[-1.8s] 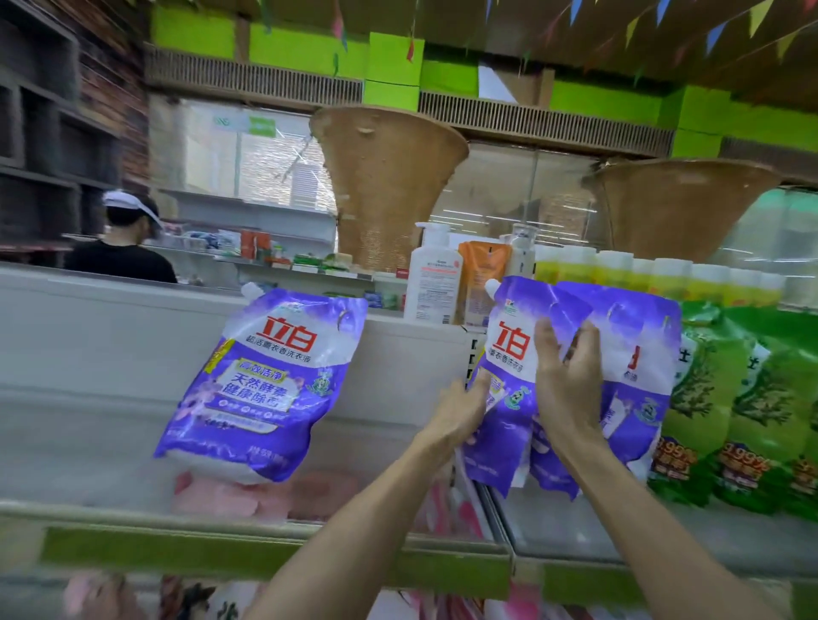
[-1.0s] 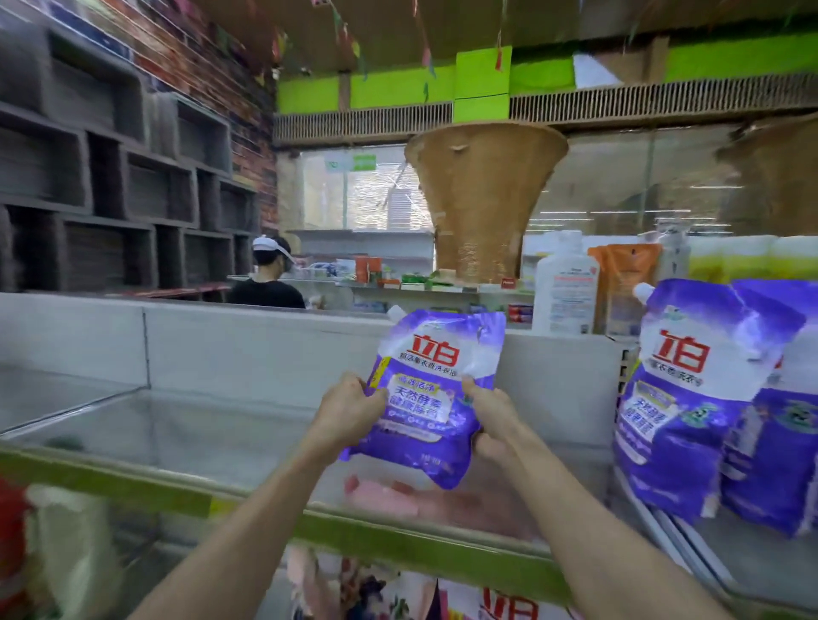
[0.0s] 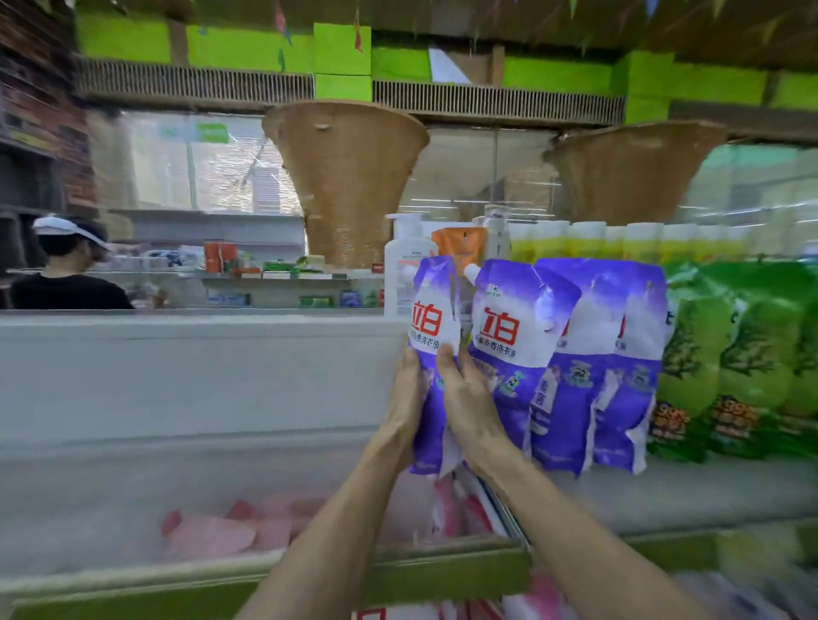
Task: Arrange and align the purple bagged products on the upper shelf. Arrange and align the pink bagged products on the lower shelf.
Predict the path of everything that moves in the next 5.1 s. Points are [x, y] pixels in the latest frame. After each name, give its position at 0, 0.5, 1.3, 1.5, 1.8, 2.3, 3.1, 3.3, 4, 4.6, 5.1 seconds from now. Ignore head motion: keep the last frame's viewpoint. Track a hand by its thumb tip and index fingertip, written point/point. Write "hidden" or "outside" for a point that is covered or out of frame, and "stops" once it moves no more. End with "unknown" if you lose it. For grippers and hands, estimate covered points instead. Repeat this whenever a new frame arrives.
purple detergent pouch: [514, 355] [514, 357] [503, 362] [496, 361] [499, 363] [482, 366] stops
purple detergent pouch: [435, 358] [430, 357] [429, 360] [418, 361] [423, 354] [395, 358] [395, 358] [395, 358] [395, 358] hidden hidden
bright pink detergent pouch: hidden [712, 616] [712, 616] [712, 616] [712, 616] [712, 616] [712, 616] [712, 616] outside [789, 569] outside
left hand: [420, 354]/[446, 351] [453, 365]/[430, 350] [553, 453]/[498, 384] [521, 446]/[485, 378] [543, 437]/[499, 393] [815, 442]/[763, 439] [807, 423]/[760, 456] outside outside [796, 523]/[789, 515] outside/[805, 554]
right hand: [440, 346]/[436, 331] [500, 361]/[480, 393] [579, 450]/[587, 413] [574, 444]/[584, 411] [612, 436]/[619, 438] outside outside outside outside [801, 584]/[789, 596] outside

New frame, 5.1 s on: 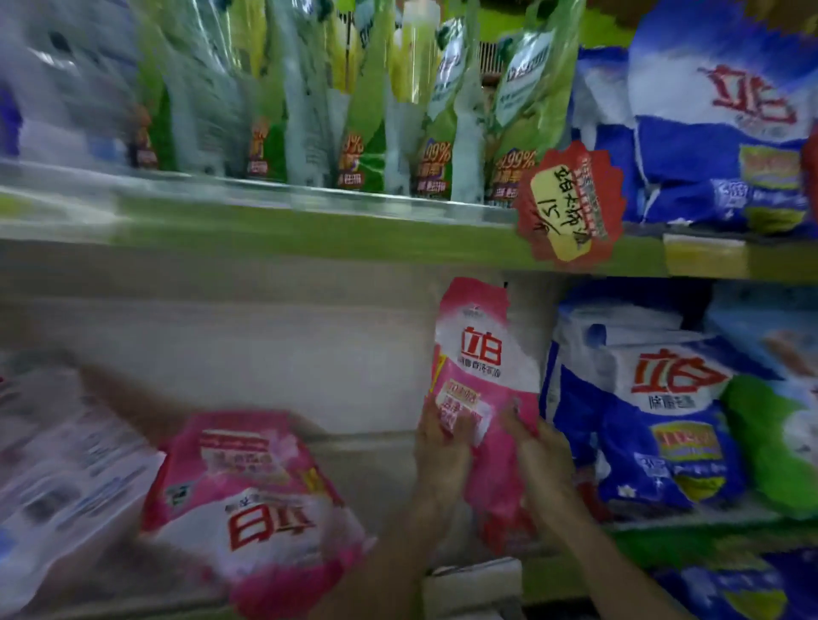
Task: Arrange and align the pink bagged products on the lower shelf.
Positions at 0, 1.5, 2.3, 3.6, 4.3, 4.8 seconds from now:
bright pink detergent pouch: [486, 396] [469, 391] stops
bright pink detergent pouch: [253, 509] [264, 521] [263, 522] [276, 386] [382, 392] [425, 388]
left hand: [467, 412]/[457, 396] [277, 477]/[296, 470] [350, 497]/[346, 501] [216, 356]/[211, 364] [371, 387]/[388, 381] [417, 389]/[429, 387]
right hand: [498, 407]/[491, 408] [383, 425]/[375, 420] [439, 418]/[434, 417] [339, 365]/[338, 377] [409, 364]/[387, 360] [458, 350]/[459, 341]

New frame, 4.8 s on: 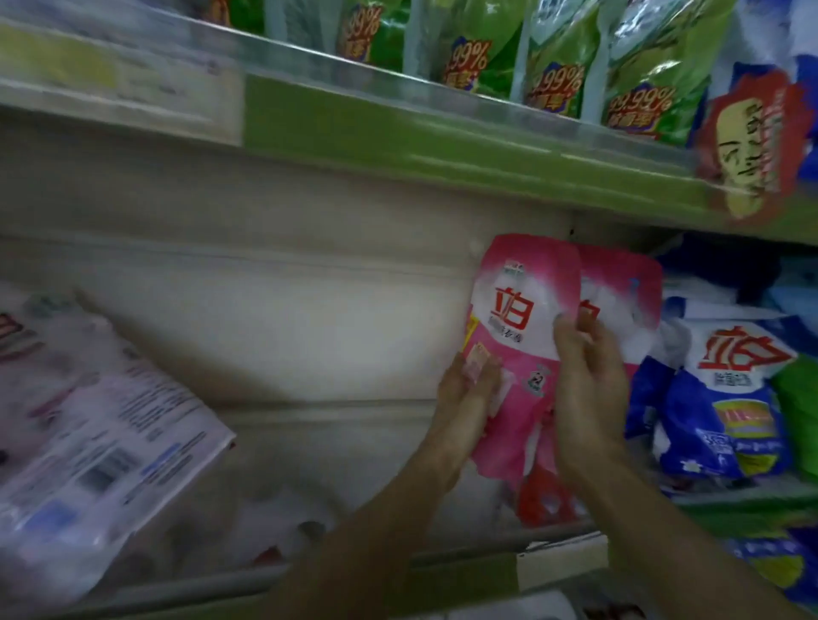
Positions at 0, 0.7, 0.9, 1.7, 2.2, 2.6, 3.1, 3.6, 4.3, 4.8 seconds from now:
bright pink detergent pouch: [518, 355] [490, 364] stops
bright pink detergent pouch: [102, 447] [41, 421] [114, 428] [321, 359] [323, 357] [362, 349] [468, 354] [384, 351] stops
bright pink detergent pouch: outside outside outside outside outside outside outside outside outside [219, 353]
left hand: [497, 356]/[504, 354] outside outside [291, 458]/[284, 382] [281, 470]/[273, 389] [315, 430]/[256, 355] [434, 369]/[433, 360] [282, 346]/[304, 334] outside [28, 428]/[66, 429]
right hand: [563, 316]/[558, 306] outside outside [367, 334]/[354, 336] [311, 390]/[310, 388] [366, 355]/[347, 355] [465, 363]/[463, 359] [374, 260]/[372, 240] outside [193, 379]/[199, 378]

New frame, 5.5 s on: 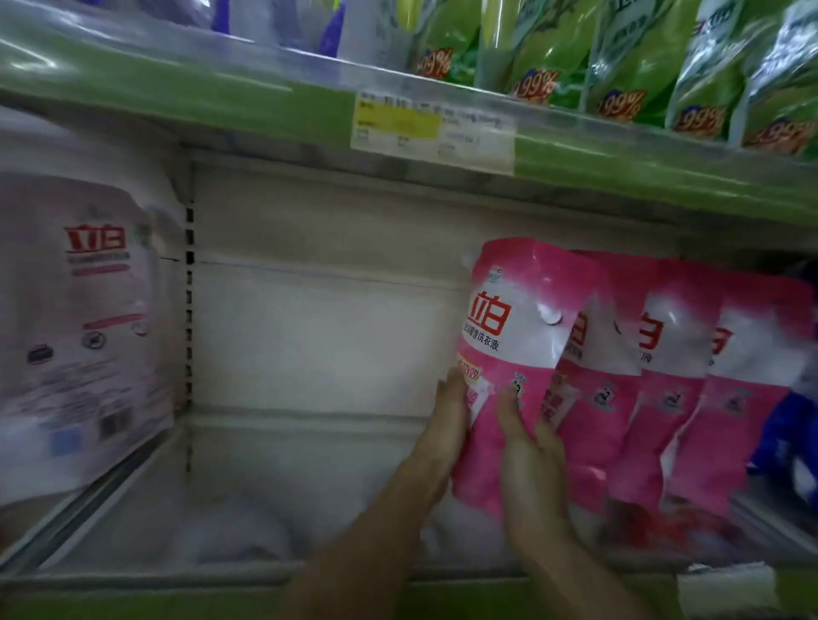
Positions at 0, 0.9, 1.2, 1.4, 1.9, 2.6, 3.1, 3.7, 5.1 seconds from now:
bright pink detergent pouch: [518, 371] hidden hidden hidden [533, 377] stops
bright pink detergent pouch: [77, 335] [77, 335] [74, 303] [69, 308] [186, 337] [330, 341] [447, 362] hidden hidden
bright pink detergent pouch: outside outside outside outside outside outside outside outside [107, 340]
left hand: [456, 374]/[501, 388] outside outside outside [14, 398]/[9, 408] [265, 372]/[273, 355] [418, 361]/[455, 371] outside [5, 361]/outside
right hand: [499, 388]/[491, 375] [187, 386]/[220, 361] outside/[58, 332] outside [202, 314]/[200, 333] [342, 346]/[323, 359] [442, 375]/[435, 355] [213, 289]/[223, 302] [138, 324]/[102, 358]

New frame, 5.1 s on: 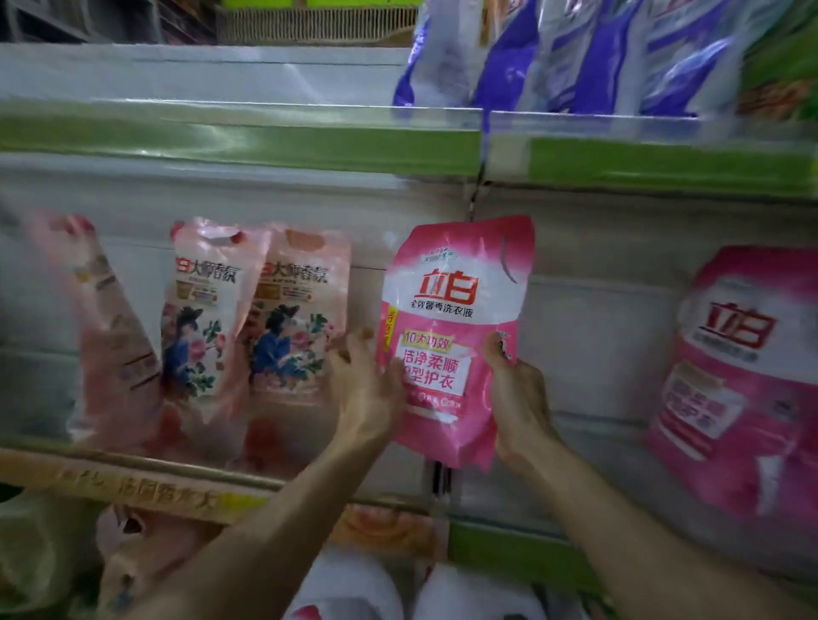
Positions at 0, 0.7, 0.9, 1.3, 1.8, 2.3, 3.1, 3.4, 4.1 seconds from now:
bright pink detergent pouch: [451, 343] [669, 365] [666, 364] [646, 364] stops
pale pink floral pouch: [300, 320] [300, 320] [300, 320] [300, 320] [300, 320] [317, 310] [463, 337] [583, 351] [596, 360]
left hand: [397, 355]/[373, 340] [644, 364]/[668, 364] [644, 361]/[671, 366] [535, 331]/[540, 338] [249, 351]/[261, 346] [293, 349]/[268, 319] [436, 332]/[448, 328] [551, 344]/[570, 346] [464, 310]/[470, 319]
right hand: [486, 331]/[464, 357] [696, 365]/[680, 343] [687, 359]/[670, 341] [709, 283]/[724, 301] [342, 356]/[368, 343] [319, 313]/[318, 326] [491, 320]/[471, 336] [604, 350]/[577, 367] [566, 297]/[583, 313]

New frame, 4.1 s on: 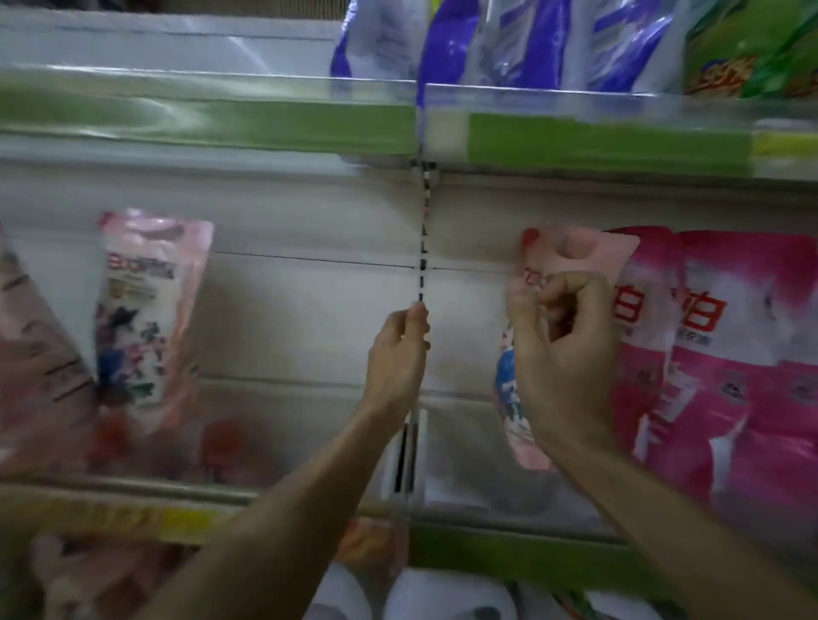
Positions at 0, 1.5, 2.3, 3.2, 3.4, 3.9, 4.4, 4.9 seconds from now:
pale pink floral pouch: [147, 320] [266, 325] [493, 326] [488, 336] stops
pale pink floral pouch: [36, 371] [36, 371] [36, 371] [36, 371] [36, 371] [29, 340] [151, 337] [297, 326]
left hand: [417, 303]/[426, 312] [207, 248]/[240, 270] [450, 312]/[480, 331] [209, 342]/[229, 365] outside/[27, 383] outside/[16, 370] [69, 317]/[90, 333] [225, 303]/[229, 313]
right hand: [514, 286]/[532, 303] [265, 385]/[280, 368] [450, 375]/[475, 362] [316, 388]/[325, 392] [171, 418]/[205, 403] outside/[17, 328] [153, 318]/[144, 335] [309, 304]/[284, 313]

